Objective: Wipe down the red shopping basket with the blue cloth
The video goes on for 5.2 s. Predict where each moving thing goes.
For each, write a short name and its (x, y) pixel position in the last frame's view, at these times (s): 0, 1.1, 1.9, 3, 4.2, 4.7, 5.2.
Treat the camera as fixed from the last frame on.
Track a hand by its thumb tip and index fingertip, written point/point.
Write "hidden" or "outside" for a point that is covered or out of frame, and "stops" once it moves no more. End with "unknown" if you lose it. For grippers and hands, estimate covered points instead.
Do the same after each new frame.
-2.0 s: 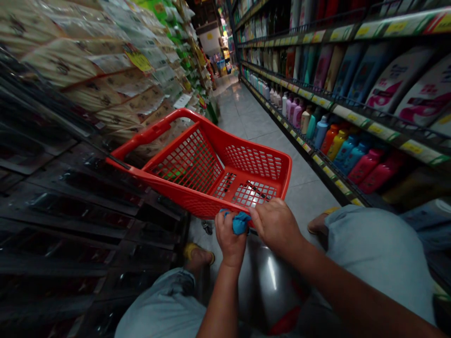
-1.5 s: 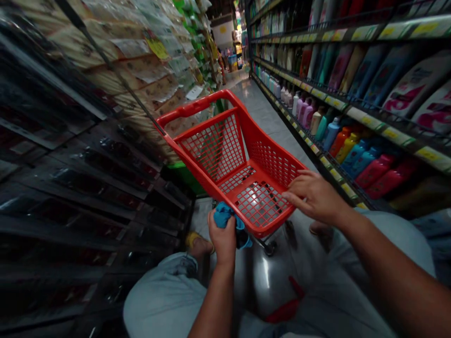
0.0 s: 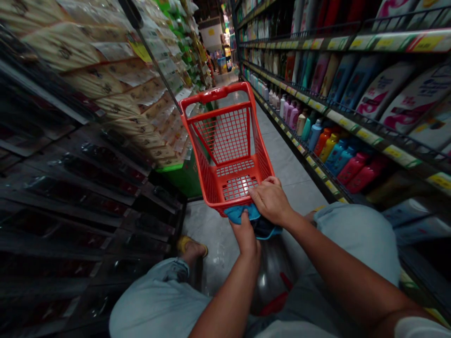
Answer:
red shopping basket cart: (227, 152) (227, 155) (227, 155) (231, 147) (231, 167) (229, 164) (229, 163)
blue cloth: (250, 220) (250, 221) (282, 255) (268, 214) (266, 212) (266, 189) (271, 168)
left hand: (247, 209)/(239, 204) (254, 220)/(247, 208) (268, 220)/(262, 219) (274, 177)/(264, 169) (264, 178)/(254, 186) (265, 167)/(256, 179) (264, 168)/(255, 179)
right hand: (250, 189)/(253, 201) (255, 264)/(260, 205) (279, 237)/(278, 209) (267, 208)/(270, 199) (265, 200)/(269, 189) (264, 186)/(269, 173) (272, 168)/(276, 156)

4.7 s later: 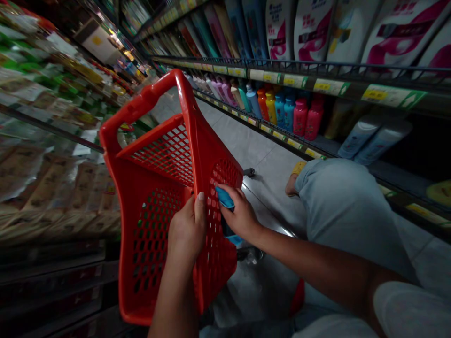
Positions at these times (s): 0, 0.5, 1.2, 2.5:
blue cloth: (226, 208) (217, 185) (241, 192) (214, 199)
left hand: (203, 196)/(204, 214) (202, 199)/(206, 211) (202, 200)/(204, 215) (194, 201)/(204, 218)
right hand: (224, 206)/(220, 189) (218, 185)/(215, 168) (241, 182)/(240, 175) (208, 184)/(204, 168)

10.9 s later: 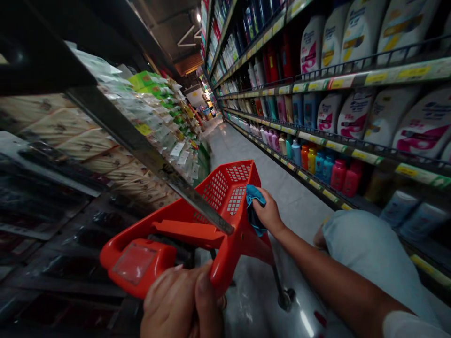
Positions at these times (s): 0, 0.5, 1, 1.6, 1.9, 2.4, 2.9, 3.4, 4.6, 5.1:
red shopping basket cart: (211, 221) (221, 206) (227, 196) (227, 202) (225, 203) (226, 202) (226, 205) (223, 203) (222, 201) (224, 208)
blue cloth: (254, 207) (251, 216) (241, 237) (254, 247) (251, 206) (270, 185) (253, 246) (298, 192) (262, 224) (262, 206)
right hand: (254, 203)/(250, 193) (250, 212)/(249, 199) (244, 244)/(238, 230) (254, 247)/(253, 236) (248, 211)/(250, 200) (273, 184)/(274, 174) (258, 233)/(260, 226) (299, 182)/(301, 177) (273, 228)/(260, 213) (271, 210)/(261, 196)

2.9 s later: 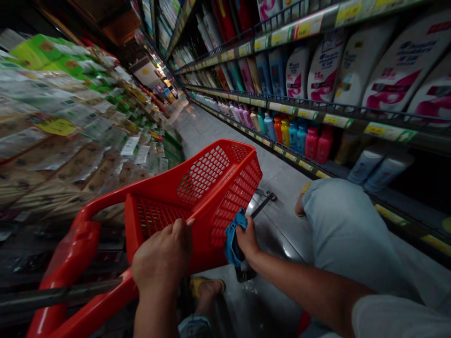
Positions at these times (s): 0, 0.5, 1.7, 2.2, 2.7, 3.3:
blue cloth: (236, 239) (274, 173) (239, 222) (235, 201) (213, 204) (194, 221)
left hand: (187, 223)/(179, 238) (175, 232)/(168, 243) (226, 208)/(217, 216) (224, 227)/(222, 213) (105, 297)/(79, 290) (125, 279)/(112, 275)
right hand: (239, 225)/(241, 216) (273, 162)/(275, 156) (252, 223)/(234, 211) (247, 203)/(232, 190) (218, 207)/(212, 205) (202, 230)/(192, 217)

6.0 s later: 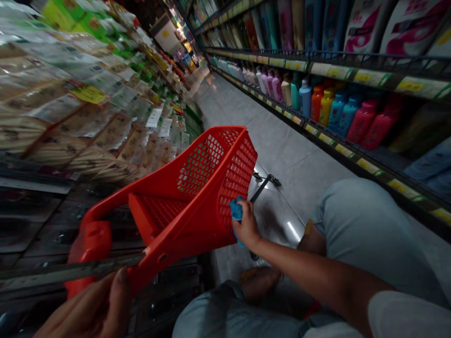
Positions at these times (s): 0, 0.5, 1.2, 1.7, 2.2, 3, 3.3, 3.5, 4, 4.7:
red shopping basket cart: hidden hidden (185, 201) (185, 198) (185, 198) (196, 209) (190, 206) (187, 198) (200, 188) (208, 181)
blue cloth: (237, 214) (248, 213) (258, 155) (265, 170) (286, 190) (273, 173) (285, 232) (285, 202) (296, 201) (255, 193)
right hand: (235, 219)/(233, 204) (250, 206)/(248, 195) (257, 153)/(257, 141) (268, 159)/(271, 150) (286, 181)/(286, 168) (272, 165)/(269, 157) (284, 213)/(279, 204) (283, 194)/(283, 179) (291, 193)/(285, 179) (255, 193)/(251, 180)

